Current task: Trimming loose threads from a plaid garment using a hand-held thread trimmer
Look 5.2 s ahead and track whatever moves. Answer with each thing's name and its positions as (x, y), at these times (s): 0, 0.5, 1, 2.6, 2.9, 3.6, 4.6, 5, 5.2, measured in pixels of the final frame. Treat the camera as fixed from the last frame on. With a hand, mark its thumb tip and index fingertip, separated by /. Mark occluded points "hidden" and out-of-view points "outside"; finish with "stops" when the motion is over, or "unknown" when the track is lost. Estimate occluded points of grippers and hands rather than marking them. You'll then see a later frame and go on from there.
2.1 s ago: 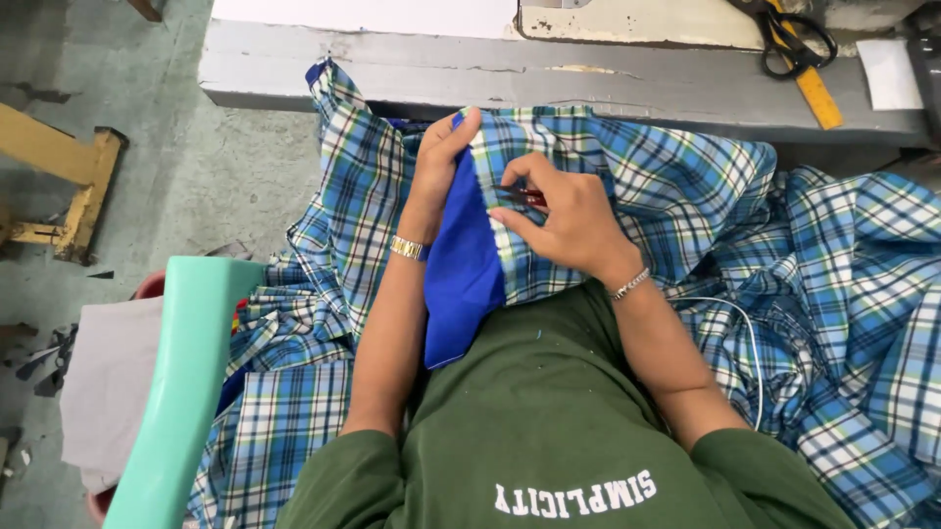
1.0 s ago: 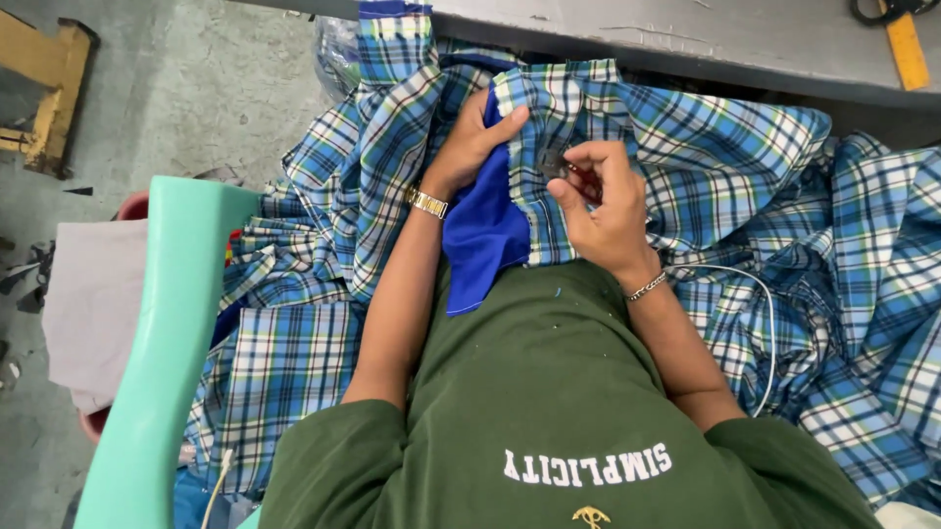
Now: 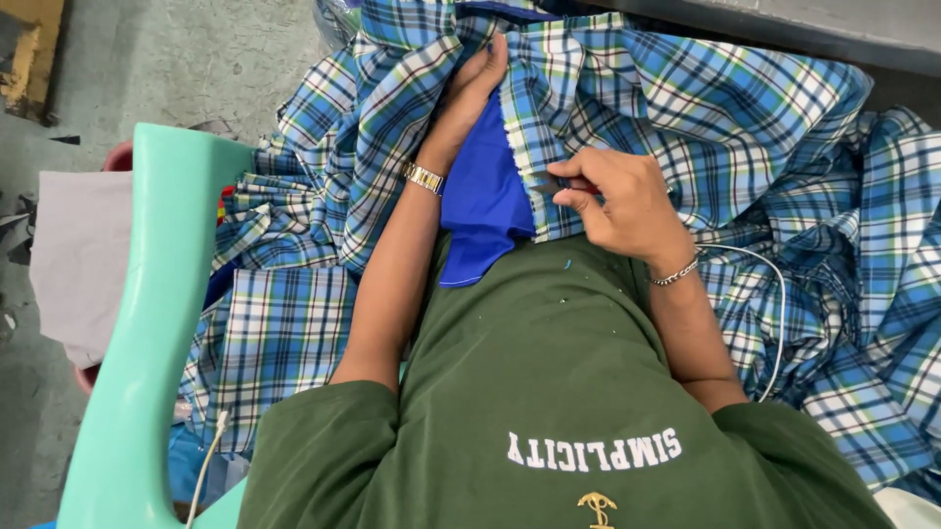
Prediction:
blue plaid garment with blue pocket lining: (551, 118) (559, 120) (555, 122) (711, 45) (720, 68) (602, 85) (566, 125) (557, 127) (550, 126)
red-handled thread trimmer: (570, 184) (546, 205) (571, 194) (853, 139) hidden hidden (607, 174) (591, 194) (597, 187)
right hand: (551, 188)/(569, 191) (542, 209)/(553, 199) (564, 206)/(564, 181) (857, 73)/(798, 107) outside (562, 163)/(589, 140) (565, 214)/(580, 169) (559, 207)/(566, 191) (564, 202)/(571, 186)

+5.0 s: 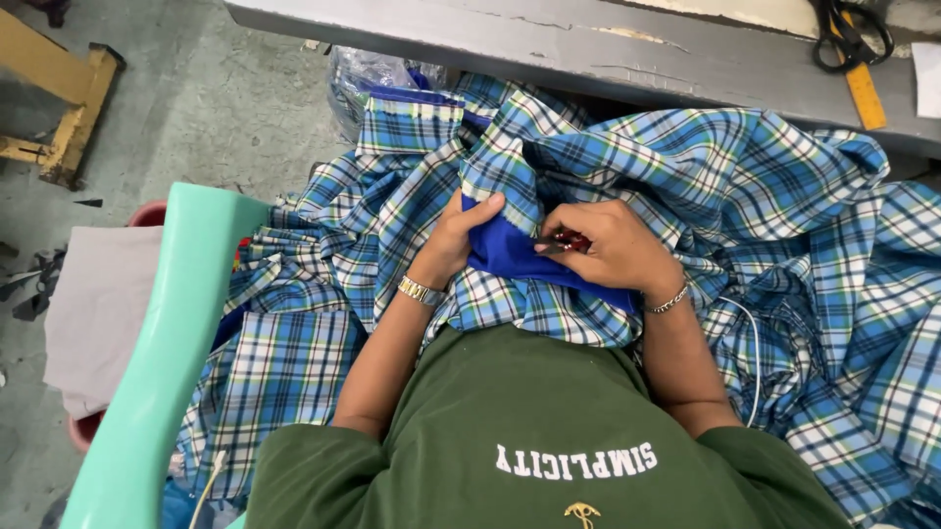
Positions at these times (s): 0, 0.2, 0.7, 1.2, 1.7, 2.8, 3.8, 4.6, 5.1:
blue plaid garment with blue pocket lining: (537, 188) (531, 187) (538, 181) (555, 181) (531, 174) (549, 176) (550, 181) (554, 181) (560, 174)
red-handled thread trimmer: (566, 241) (571, 236) (601, 213) (618, 198) (592, 213) (636, 211) (598, 222) stops
left hand: (496, 203)/(502, 185) (497, 209)/(500, 179) (496, 189)/(500, 166) (455, 136)/(448, 131) (516, 183)/(489, 183) (545, 206)/(534, 164) (543, 223)/(539, 175) (533, 207)/(531, 177) (540, 196)/(544, 191)
right hand: (539, 253)/(544, 239) (544, 249)/(549, 235) (570, 224)/(578, 209) (574, 209)/(585, 179) (553, 227)/(564, 200) (619, 217)/(633, 194) (574, 226)/(598, 213) (568, 228)/(593, 217) (577, 226)/(604, 216)

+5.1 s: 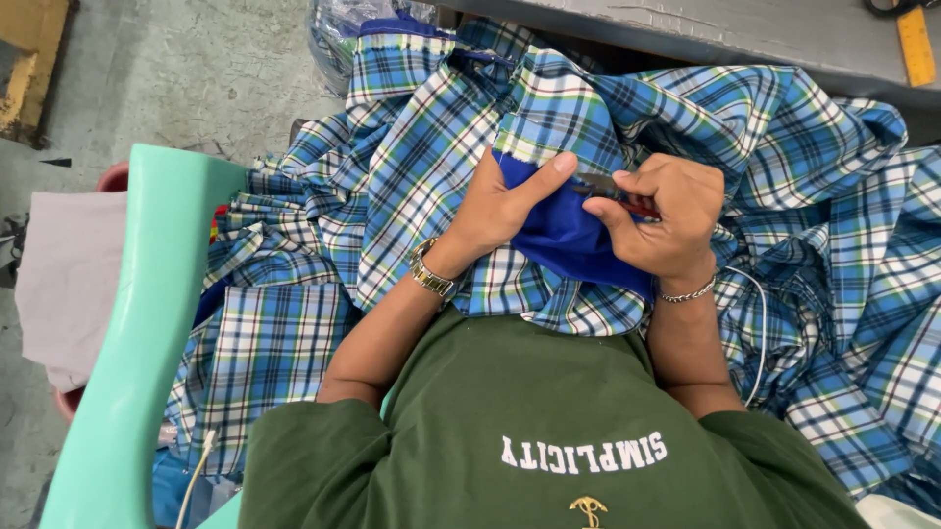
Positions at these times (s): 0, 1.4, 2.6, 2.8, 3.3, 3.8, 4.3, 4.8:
red-handled thread trimmer: (615, 193) (615, 188) (613, 196) (613, 196) (607, 194) (618, 202) (605, 210) (602, 204)
left hand: (547, 160)/(552, 155) (549, 146)/(535, 213) (544, 161)/(549, 179) (538, 164)/(546, 173) (534, 166)/(550, 154) (500, 135)/(553, 122) (488, 144)/(538, 121) (494, 150)/(540, 125)
right hand: (589, 197)/(618, 184) (590, 188)/(619, 181) (586, 197)/(620, 192) (585, 199)/(622, 193) (584, 194)/(613, 190) (589, 209)/(617, 178) (580, 217)/(607, 185) (582, 213)/(611, 192)

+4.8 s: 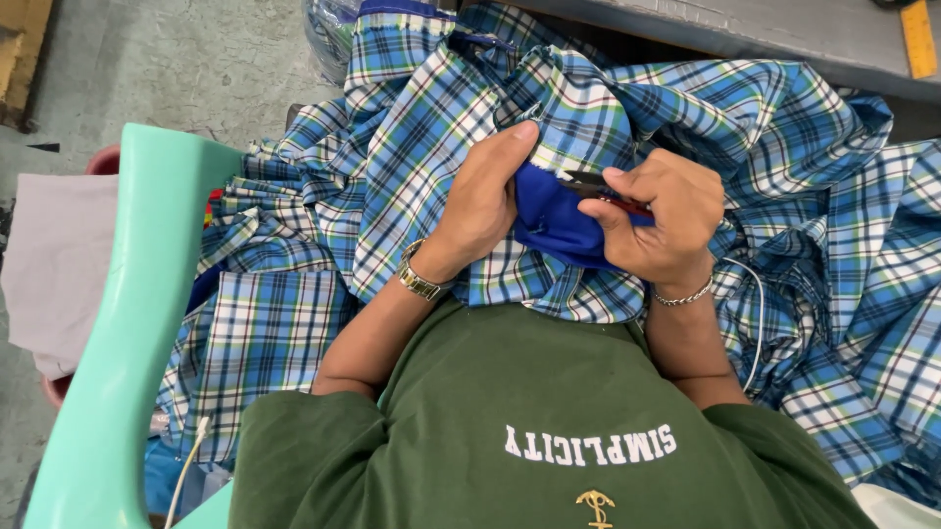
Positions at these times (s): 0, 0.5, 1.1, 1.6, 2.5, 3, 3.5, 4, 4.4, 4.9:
left hand: (494, 136)/(541, 113) (499, 144)/(542, 121) (504, 148)/(542, 121) (514, 152)/(546, 125) (525, 163)/(551, 133) (529, 172)/(550, 138) (535, 174)/(553, 138) (526, 166)/(553, 142) (522, 164)/(549, 139) (519, 161)/(547, 138)

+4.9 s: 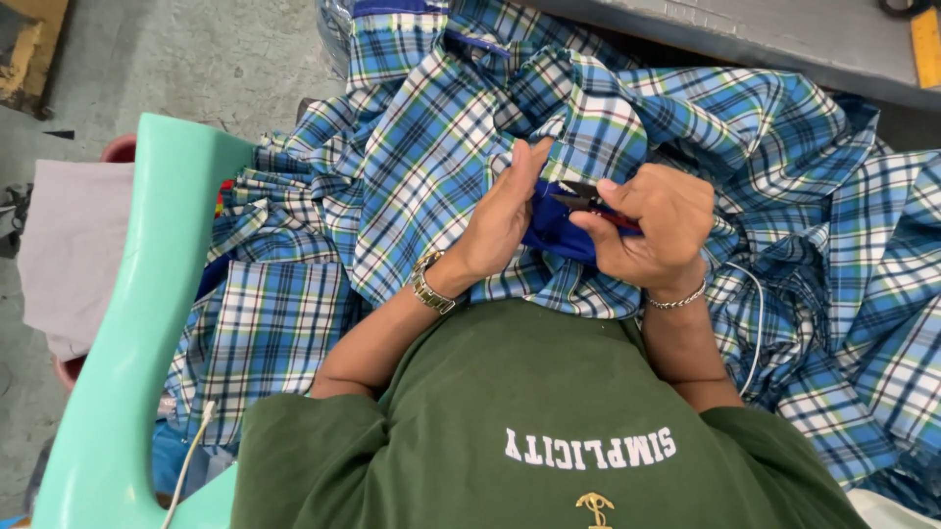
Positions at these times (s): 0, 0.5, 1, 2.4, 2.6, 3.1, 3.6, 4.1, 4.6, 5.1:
blue plaid garment with blue pocket lining: (582, 140) (589, 138) (583, 136) (576, 143) (585, 140) (587, 138) (585, 137) (582, 135) (569, 125) (560, 133)
red-handled thread trimmer: (591, 203) (606, 202) (596, 196) (581, 186) (587, 186) (588, 185) (582, 183) (581, 188) (614, 188) (592, 189)
left hand: (522, 160)/(551, 138) (525, 151)/(555, 131) (521, 156)/(547, 131) (512, 167)/(547, 151) (517, 163)/(548, 136) (535, 174)/(559, 134) (531, 166)/(568, 140) (520, 143)/(600, 137) (524, 131)/(584, 139) (511, 140)/(590, 144)
right hand: (579, 215)/(606, 191) (593, 214)/(622, 186) (581, 207)/(610, 185) (573, 196)/(595, 181) (577, 201)/(601, 179) (577, 197)/(604, 179) (572, 195)/(597, 181) (566, 200)/(595, 178) (590, 193)/(611, 169) (571, 207)/(602, 169)

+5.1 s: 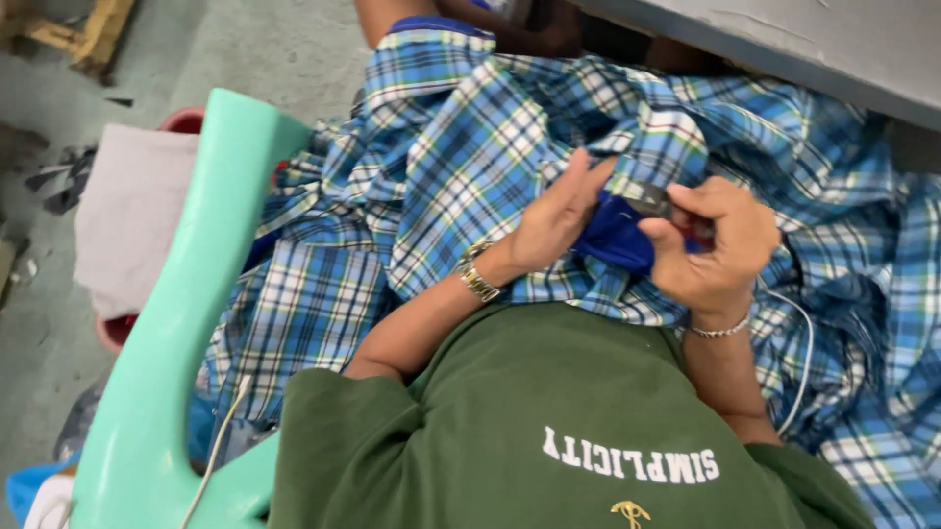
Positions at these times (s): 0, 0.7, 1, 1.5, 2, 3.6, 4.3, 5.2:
blue plaid garment with blue pocket lining: (632, 150) (642, 164) (645, 163) (623, 161) (557, 151) (584, 117) (557, 150) (579, 135)
red-handled thread trimmer: (665, 210) (644, 220) (649, 220) (759, 210) (645, 180) hidden (751, 160) hidden
left hand: (583, 152)/(660, 164) (574, 192)/(627, 182) (583, 178)/(653, 180) (612, 175)/(613, 173) (486, 105)/(489, 126) (530, 83)/(537, 50) (409, 83)/(396, 29) (619, 140)/(646, 188)
right hand: (643, 226)/(675, 191) (628, 228)/(654, 205) (632, 235)/(659, 205) (707, 202)/(724, 207) (587, 207)/(649, 186) (767, 105)/(759, 146) (682, 157)/(745, 161) (666, 178)/(727, 187)

